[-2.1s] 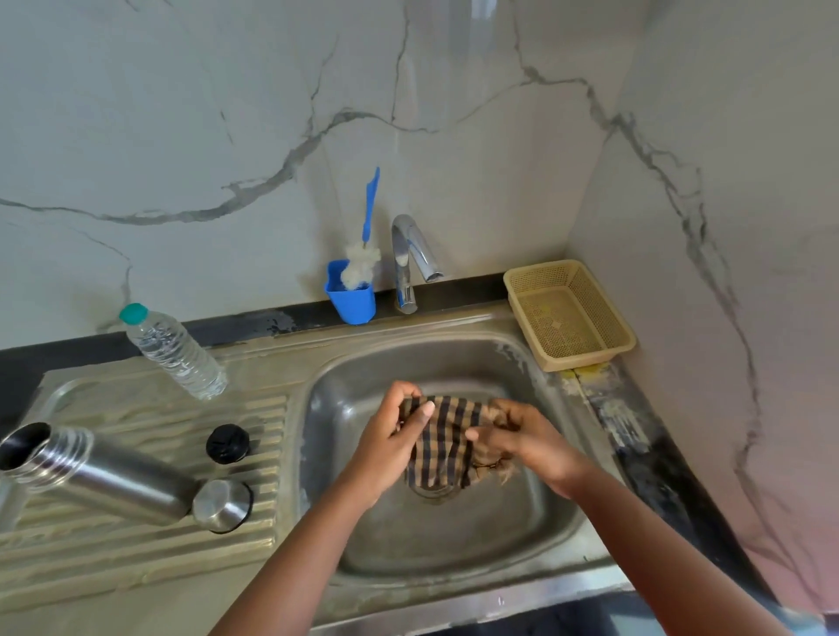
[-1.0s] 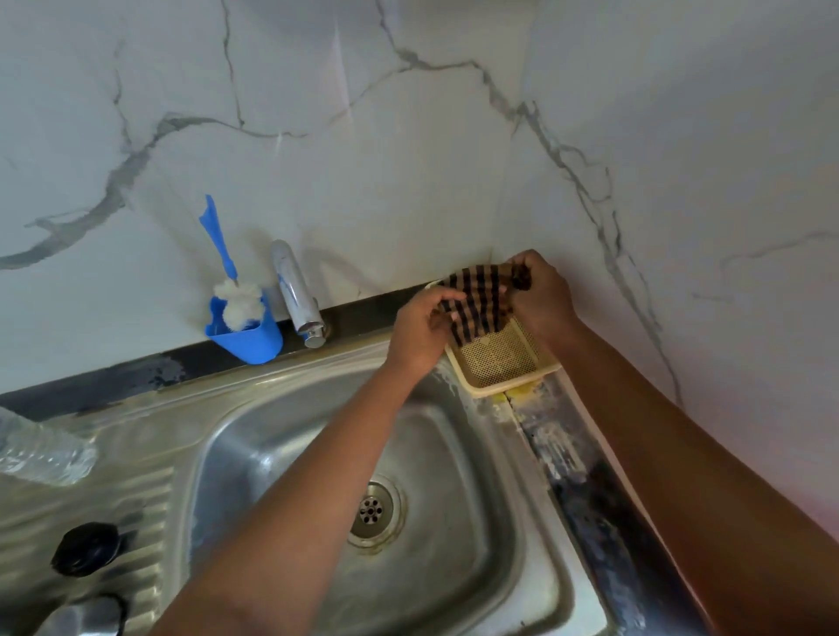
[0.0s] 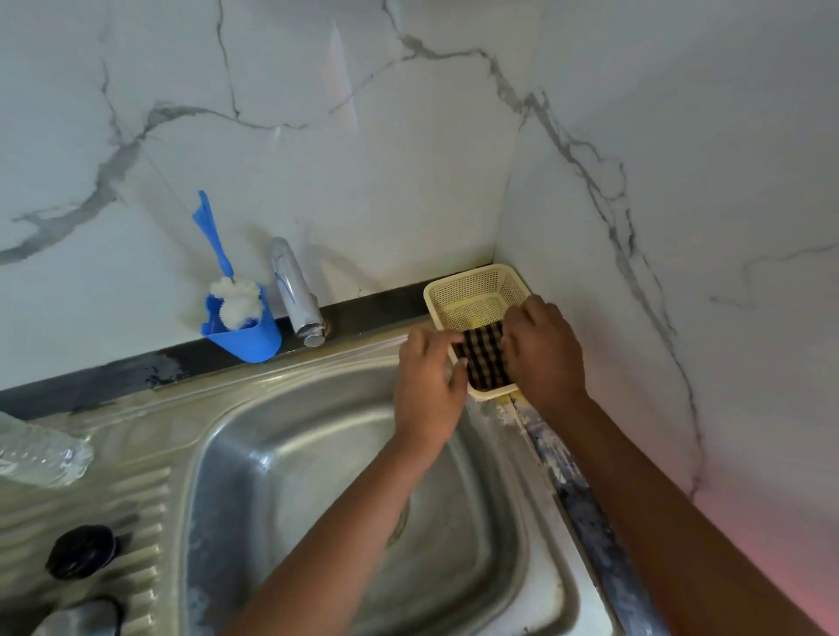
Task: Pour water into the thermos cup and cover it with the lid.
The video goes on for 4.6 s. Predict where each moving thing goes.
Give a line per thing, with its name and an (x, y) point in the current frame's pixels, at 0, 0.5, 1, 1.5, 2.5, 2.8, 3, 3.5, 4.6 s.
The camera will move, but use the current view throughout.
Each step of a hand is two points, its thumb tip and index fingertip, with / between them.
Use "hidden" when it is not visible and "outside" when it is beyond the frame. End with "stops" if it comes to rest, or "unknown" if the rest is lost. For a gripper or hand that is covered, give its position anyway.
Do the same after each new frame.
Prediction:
brown checkered cloth: (485, 357) (504, 346) stops
clear plastic water bottle: (37, 454) (37, 454) (37, 454) (37, 454) (37, 454) (37, 454) (37, 454) (13, 452) outside
left hand: (459, 361)/(463, 338) (274, 547)/(270, 504) outside outside outside outside outside outside outside
right hand: (519, 340)/(516, 333) (374, 493)/(347, 482) outside outside outside outside outside outside outside

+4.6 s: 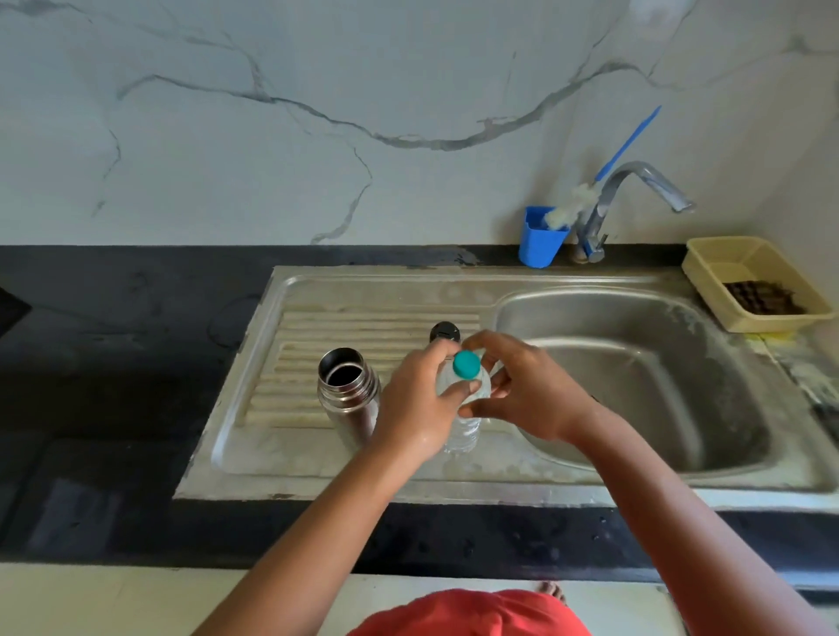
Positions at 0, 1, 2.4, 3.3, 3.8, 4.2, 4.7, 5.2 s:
steel thermos: (353, 404) (353, 404) (353, 404) (353, 404) (353, 404) (358, 408) (419, 403) (422, 407)
clear plastic water bottle: (464, 401) (459, 401) (462, 396) (463, 397) (456, 405) (452, 391) (485, 345) (512, 360)
teal bottle cap: (467, 363) (456, 360) (494, 357) hidden hidden (485, 454) stops
left hand: (478, 379)/(466, 355) (487, 402)/(469, 356) (487, 404)/(465, 358) (494, 407)/(462, 356) (407, 392)/(332, 330) (402, 417)/(338, 354) (455, 417)/(420, 361) (459, 422)/(422, 362)
right hand: (461, 410)/(458, 350) (448, 368)/(462, 358) (479, 364)/(500, 356) (439, 452)/(453, 388) (436, 443)/(444, 394) (434, 432)/(438, 393) (484, 385)/(483, 340) (522, 378)/(508, 341)

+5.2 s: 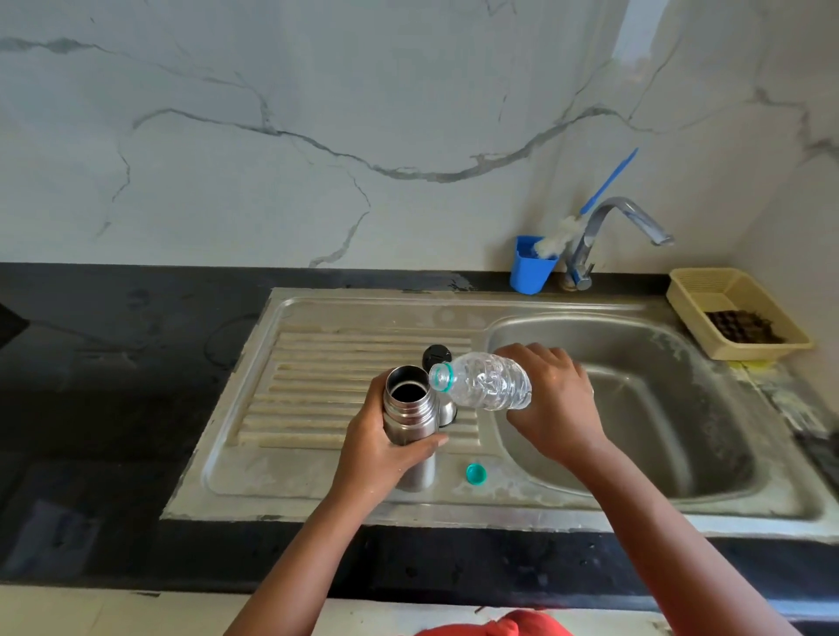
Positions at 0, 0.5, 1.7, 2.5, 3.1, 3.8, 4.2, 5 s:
clear plastic water bottle: (501, 382) (509, 365) (507, 343) (508, 342) (505, 334) (502, 328) (501, 326) (501, 318)
right hand: (510, 400)/(496, 363) (535, 382)/(505, 339) (552, 342)/(514, 307) (552, 345)/(512, 309) (548, 328)/(510, 297) (542, 317)/(503, 290) (539, 318)/(499, 287) (531, 316)/(490, 281)

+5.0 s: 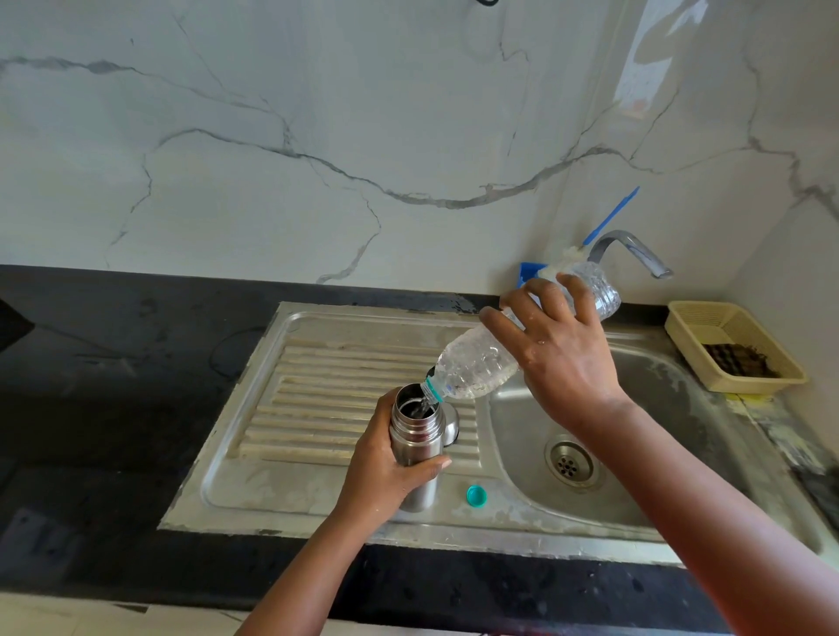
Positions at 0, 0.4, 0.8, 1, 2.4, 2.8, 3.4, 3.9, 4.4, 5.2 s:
clear plastic water bottle: (509, 341) (508, 336) (506, 334) (505, 333) (502, 326) (481, 319) (489, 322) (509, 417) (527, 454) (553, 471)
teal bottle cap: (476, 496) (476, 496) (476, 496) (476, 496) (476, 496) (476, 496) (476, 496) (476, 496) (500, 463) (546, 403)
left hand: (449, 464)/(420, 396) (450, 463)/(421, 395) (449, 463)/(420, 396) (450, 464)/(420, 397) (449, 464)/(419, 396) (450, 465)/(419, 396) (450, 465)/(418, 398) (448, 465)/(383, 385) (489, 513)/(506, 495) (547, 412)/(552, 396)
right hand: (537, 340)/(499, 305) (534, 336)/(496, 304) (532, 338)/(496, 302) (532, 336)/(496, 302) (522, 311)/(488, 296) (479, 286)/(462, 289) (507, 298)/(470, 292) (499, 457)/(505, 404) (510, 491)/(514, 453) (516, 500)/(525, 460)

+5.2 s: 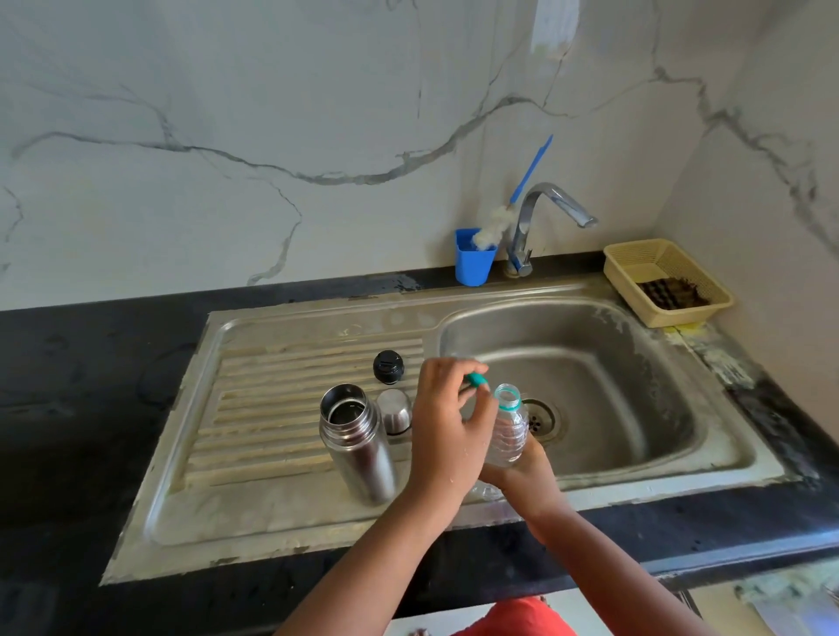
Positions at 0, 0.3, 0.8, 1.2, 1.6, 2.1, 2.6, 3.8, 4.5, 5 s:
clear plastic water bottle: (505, 439) (508, 442) (504, 441) (501, 444) (499, 444) (494, 448) (495, 447) (330, 283) stops
teal bottle cap: (477, 380) (505, 403) (502, 398) (506, 402) (500, 399) (496, 403) (496, 399) (318, 243) stops
left hand: (482, 388)/(484, 371) (509, 408)/(508, 396) (519, 405)/(504, 400) (505, 410)/(519, 397) (528, 409)/(491, 398) (524, 415)/(487, 394) (518, 405)/(498, 388) (333, 288)/(313, 262) (339, 303)/(298, 269) (367, 415)/(368, 396)
right hand: (473, 475)/(477, 434) (471, 463)/(475, 432) (474, 476)/(476, 436) (475, 478)/(477, 439) (477, 480)/(477, 444) (480, 484)/(475, 449) (481, 487)/(476, 454) (340, 306)/(348, 275) (340, 304)/(356, 277) (383, 417)/(393, 384)

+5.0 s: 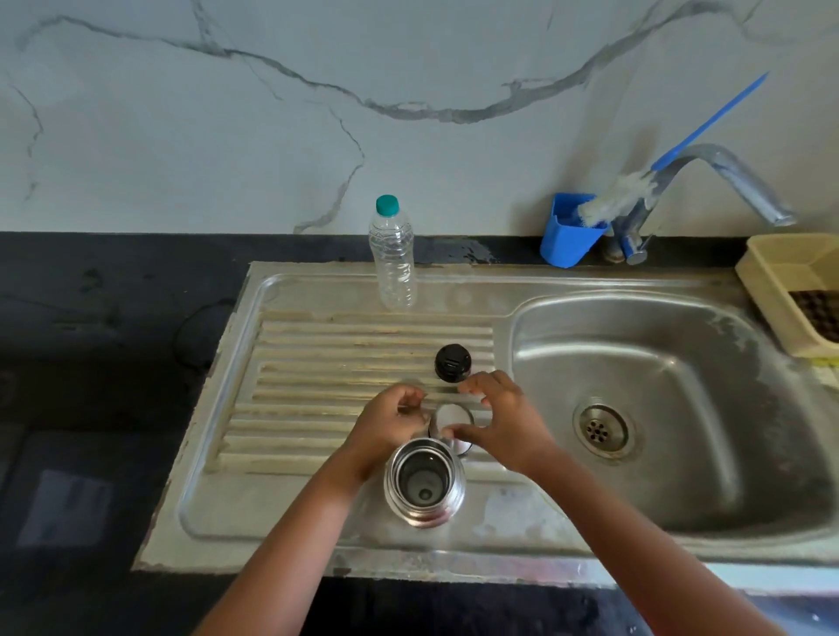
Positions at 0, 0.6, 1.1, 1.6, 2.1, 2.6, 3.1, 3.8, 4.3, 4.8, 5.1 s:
steel thermos: (425, 483) (425, 483) (425, 483) (426, 508) (426, 495) (429, 491) (426, 495) (427, 491) (426, 499) (428, 507) (430, 500)
black thermos stopper lid: (452, 362) (453, 359) (452, 345) (423, 468) (424, 481) (426, 472) (422, 484) (421, 479) (415, 479) (411, 475) (419, 472)
left hand: (424, 420)/(428, 400) (430, 374)/(442, 357) (389, 380)/(411, 342) (422, 546)/(401, 437) (462, 539)/(430, 443) (463, 543)/(432, 440) (459, 551)/(430, 444) (457, 537)/(431, 442) (454, 532)/(432, 474) (461, 520)/(440, 482) (470, 520)/(435, 477)
right hand: (445, 433)/(459, 391) (456, 377)/(459, 339) (438, 379)/(453, 302) (424, 514)/(404, 437) (414, 534)/(377, 431) (410, 507)/(367, 447) (447, 518)/(386, 490) (401, 518)/(374, 446) (386, 529)/(425, 458) (353, 509)/(413, 442) (386, 497)/(400, 450)

